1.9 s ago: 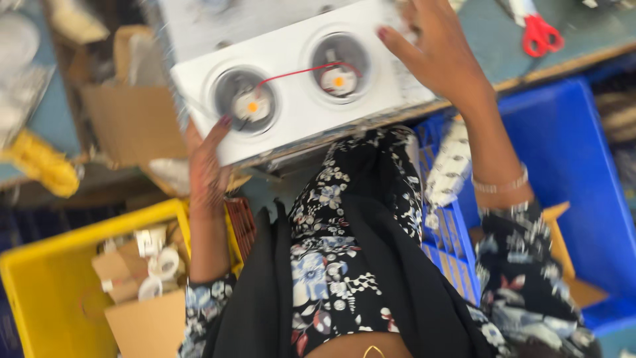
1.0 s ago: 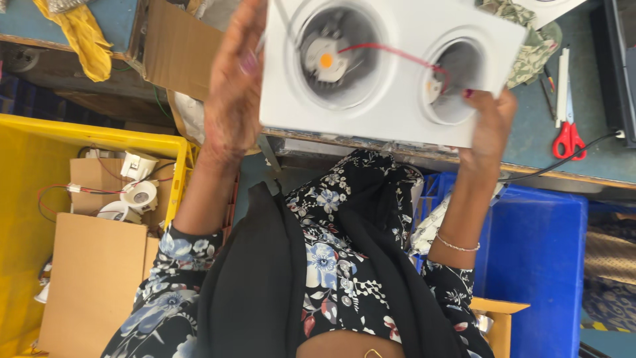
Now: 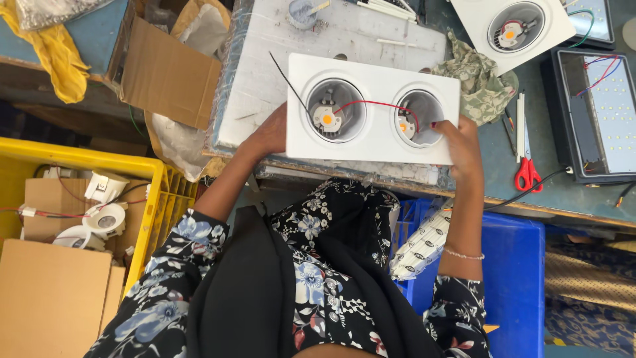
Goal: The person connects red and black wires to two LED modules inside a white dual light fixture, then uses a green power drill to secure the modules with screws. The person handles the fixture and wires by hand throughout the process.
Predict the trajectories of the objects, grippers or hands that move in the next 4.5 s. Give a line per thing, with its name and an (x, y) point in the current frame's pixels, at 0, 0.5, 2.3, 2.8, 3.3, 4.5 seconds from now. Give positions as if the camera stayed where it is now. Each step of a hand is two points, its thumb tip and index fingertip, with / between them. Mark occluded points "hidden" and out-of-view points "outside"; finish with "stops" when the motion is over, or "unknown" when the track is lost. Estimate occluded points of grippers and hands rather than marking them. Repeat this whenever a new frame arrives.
green power drill: hidden hidden (422, 48) (429, 57) (434, 63) (422, 66)
left hand: (316, 138)/(308, 97) (320, 112)/(321, 95) (332, 109)/(333, 87) (336, 111)/(330, 84) (331, 111)/(328, 75) (332, 108)/(331, 82)
right hand: (435, 127)/(430, 122) (438, 108)/(447, 93) (515, 29)/outside unknown

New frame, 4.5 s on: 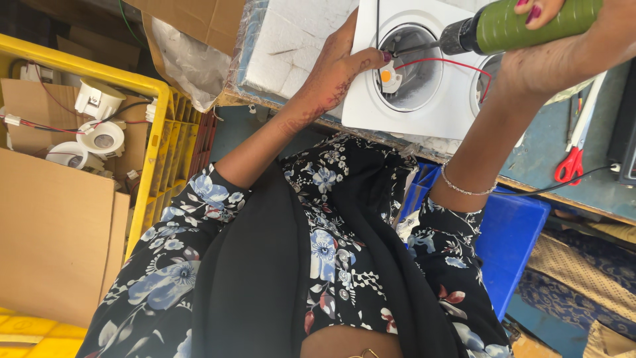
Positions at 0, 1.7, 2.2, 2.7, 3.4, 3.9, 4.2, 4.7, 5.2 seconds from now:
white dual light fixture: (447, 72) (474, 81) (471, 67) (466, 60) (470, 65) (470, 65) (470, 65) (470, 65) (465, 56)
left hand: (382, 60)/(386, 21) (399, 30)/outside (394, 14)/(407, 17) (390, 23)/(396, 18) (397, 22)/(407, 15) (405, 27)/(409, 19) (421, 13)/outside (440, 2)/outside outside

